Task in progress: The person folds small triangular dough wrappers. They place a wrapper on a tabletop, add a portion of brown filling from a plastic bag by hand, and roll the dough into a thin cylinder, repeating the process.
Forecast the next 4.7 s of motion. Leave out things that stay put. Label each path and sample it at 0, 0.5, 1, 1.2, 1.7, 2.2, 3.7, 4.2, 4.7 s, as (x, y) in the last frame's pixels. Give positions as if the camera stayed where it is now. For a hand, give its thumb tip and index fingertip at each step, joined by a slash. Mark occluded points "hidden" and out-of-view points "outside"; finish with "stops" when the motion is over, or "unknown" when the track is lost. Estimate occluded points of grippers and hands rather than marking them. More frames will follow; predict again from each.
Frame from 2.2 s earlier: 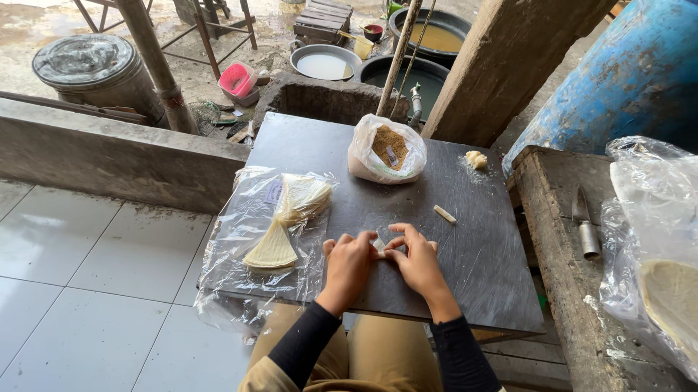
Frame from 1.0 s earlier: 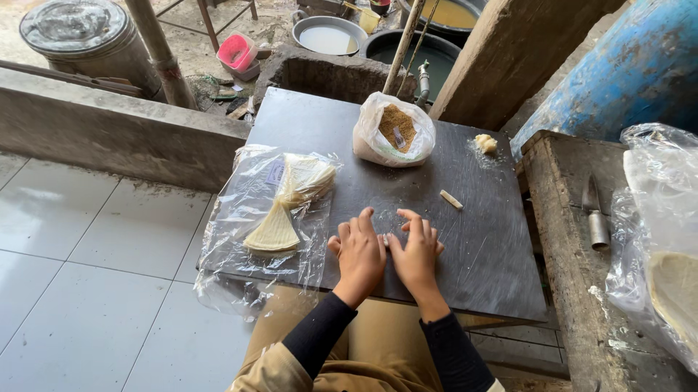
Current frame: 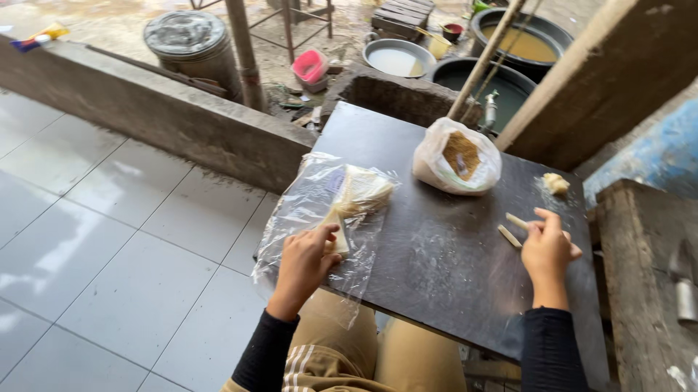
triangular dough wrapper: (336, 232) (365, 218) (438, 250) stops
left hand: (337, 250)/(335, 227) (370, 226)/(367, 208) (439, 281)/(447, 263) (417, 268)/(423, 252) (419, 267)/(422, 254) (419, 267)/(422, 253) (417, 267)/(422, 252) (418, 266)/(422, 251) (416, 263)/(415, 244)
right hand: (531, 225)/(537, 212) (527, 224)/(541, 206) (477, 255)/(455, 227) (462, 256)/(435, 233) (462, 252)/(443, 231) (468, 258)/(441, 246) (470, 151)/(468, 154) (468, 156)/(464, 155) (467, 161)/(461, 159)

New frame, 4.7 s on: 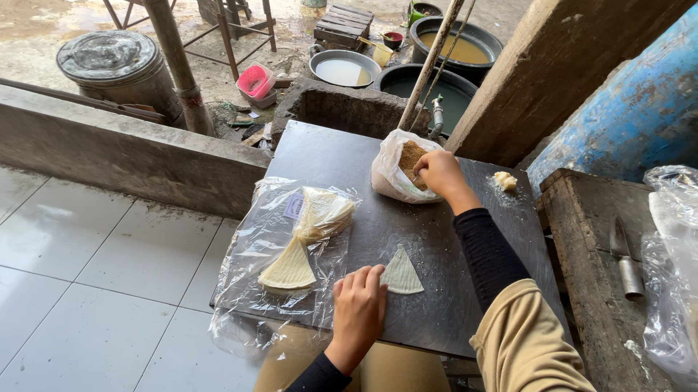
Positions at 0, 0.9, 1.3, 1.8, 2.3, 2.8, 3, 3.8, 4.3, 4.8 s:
small white and purple paper scoop: (418, 177) (402, 265) (408, 265) (418, 175) stops
left hand: (384, 286)/(380, 267) (386, 282)/(376, 256) (382, 280)/(378, 255) (384, 277)/(380, 252) (396, 273)/(397, 252) (398, 272)/(400, 259) (397, 273)/(400, 259) (396, 284)/(403, 267) (398, 276)/(402, 262) (395, 268)/(400, 257)
right hand: (421, 171)/(415, 170) (412, 266)/(407, 260) (418, 273)/(412, 259) (427, 163)/(429, 158) (416, 286)/(424, 276) (419, 285)/(423, 283) (417, 281)/(421, 273) (406, 291)/(402, 278) (407, 280)/(406, 274) (406, 274)/(408, 267)

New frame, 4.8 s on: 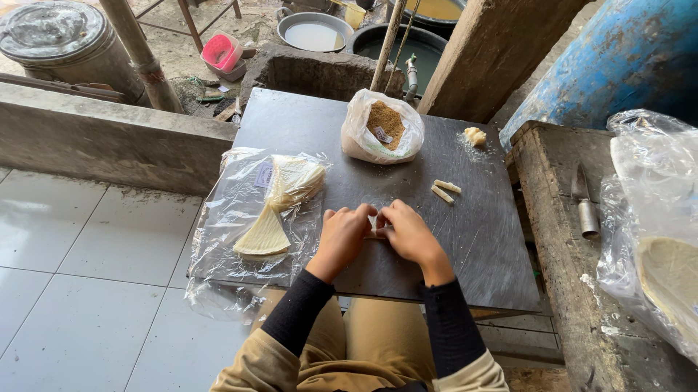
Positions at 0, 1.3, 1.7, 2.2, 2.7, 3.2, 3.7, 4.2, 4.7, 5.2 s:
triangular dough wrapper: (373, 225) (372, 223) (374, 208) (372, 199) (441, 180) stops
triangular dough wrapper: hidden hidden hidden hidden (272, 228) (266, 229) (262, 221) (257, 221) (248, 227) (253, 230)
left hand: (368, 225)/(373, 214) (368, 224)/(369, 216) (367, 197)/(350, 170) (364, 182)/(354, 156) (277, 252)/(272, 225) (258, 237)/(255, 221) (253, 221)/(235, 206) (247, 223)/(227, 206) (238, 227)/(218, 211) (242, 235)/(219, 216)
right hand: (380, 231)/(382, 224) (379, 233)/(380, 227) (376, 198)/(390, 192) (376, 199)/(379, 188) (443, 180)/(445, 178) (431, 213)/(410, 196) (400, 220)/(386, 201) (372, 219)/(362, 204) (404, 211)/(390, 195) (382, 209)/(363, 199)

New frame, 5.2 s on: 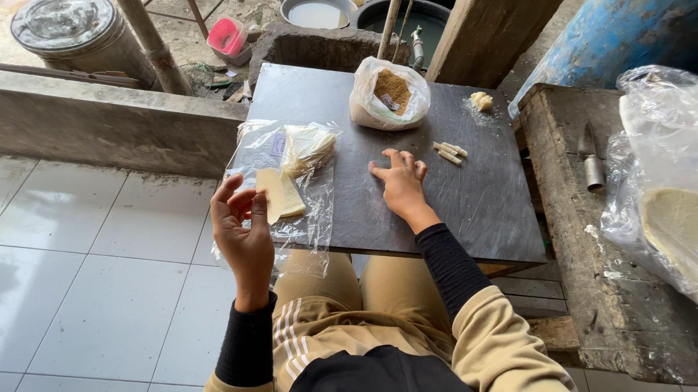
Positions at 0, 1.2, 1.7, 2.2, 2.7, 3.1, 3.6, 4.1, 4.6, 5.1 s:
triangular dough wrapper: (273, 192) (310, 183) (366, 161) (388, 204) stops
left hand: (263, 196)/(241, 179) (306, 181)/(289, 163) (364, 173)/(362, 157) (382, 219)/(385, 203) (380, 218)/(382, 204) stops
right hand: (389, 178)/(371, 170) (398, 200)/(373, 187) (447, 197)/(432, 157) (412, 192)/(388, 180) (403, 185)/(394, 170) (398, 198)/(385, 185) (394, 200)/(380, 187) (400, 195)/(383, 186) (399, 108)/(397, 102) (389, 111)/(384, 107)

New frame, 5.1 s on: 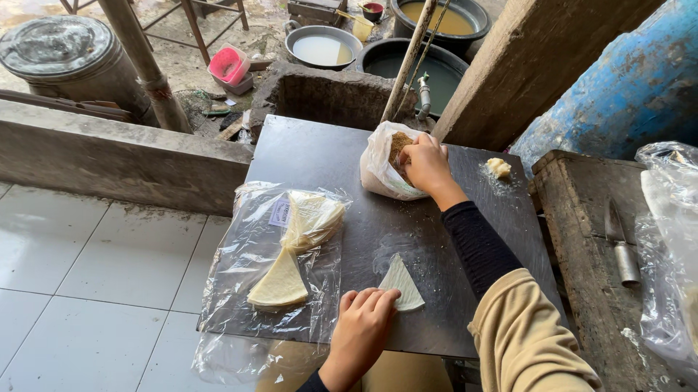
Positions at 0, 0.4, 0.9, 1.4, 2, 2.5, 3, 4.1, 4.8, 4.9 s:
small white and purple paper scoop: (415, 152) (419, 141) (403, 145) (408, 147) (414, 148) (422, 260) hidden (423, 173) stops
left hand: (391, 309)/(396, 293) (390, 309)/(397, 292) (390, 309)/(395, 293) (393, 308)/(393, 289) (388, 304)/(390, 284) (387, 304)/(376, 277) (389, 300)/(383, 274) (400, 297)/(403, 282) (399, 300)/(401, 277) (398, 309)/(402, 282)
right hand: (407, 167)/(401, 163) (426, 142)/(429, 134) (415, 139)/(411, 138) (410, 138)/(408, 141) (416, 149)/(419, 145) (428, 254)/(421, 251) (420, 297)/(415, 287) (430, 303)/(426, 290) (407, 294)/(409, 287) (407, 293)/(409, 287)

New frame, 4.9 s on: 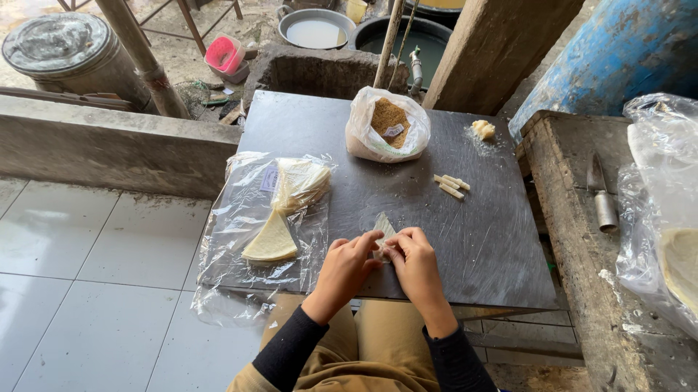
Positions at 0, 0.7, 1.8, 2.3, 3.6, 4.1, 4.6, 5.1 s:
triangular dough wrapper: (383, 235) (383, 235) (385, 234) (385, 230) (384, 235) (382, 252) stops
left hand: (377, 258)/(379, 232) (377, 262)/(380, 237) (381, 245)/(383, 226) (379, 233)/(379, 218) (376, 238)/(378, 231) (373, 252)/(377, 241) stops
right hand: (387, 246)/(389, 241) (386, 258)/(385, 247) (390, 248)/(392, 241) (389, 238)/(391, 234) (389, 238)/(390, 236) (458, 188)/(443, 164) (479, 140)/(477, 139) (421, 241)/(391, 235)

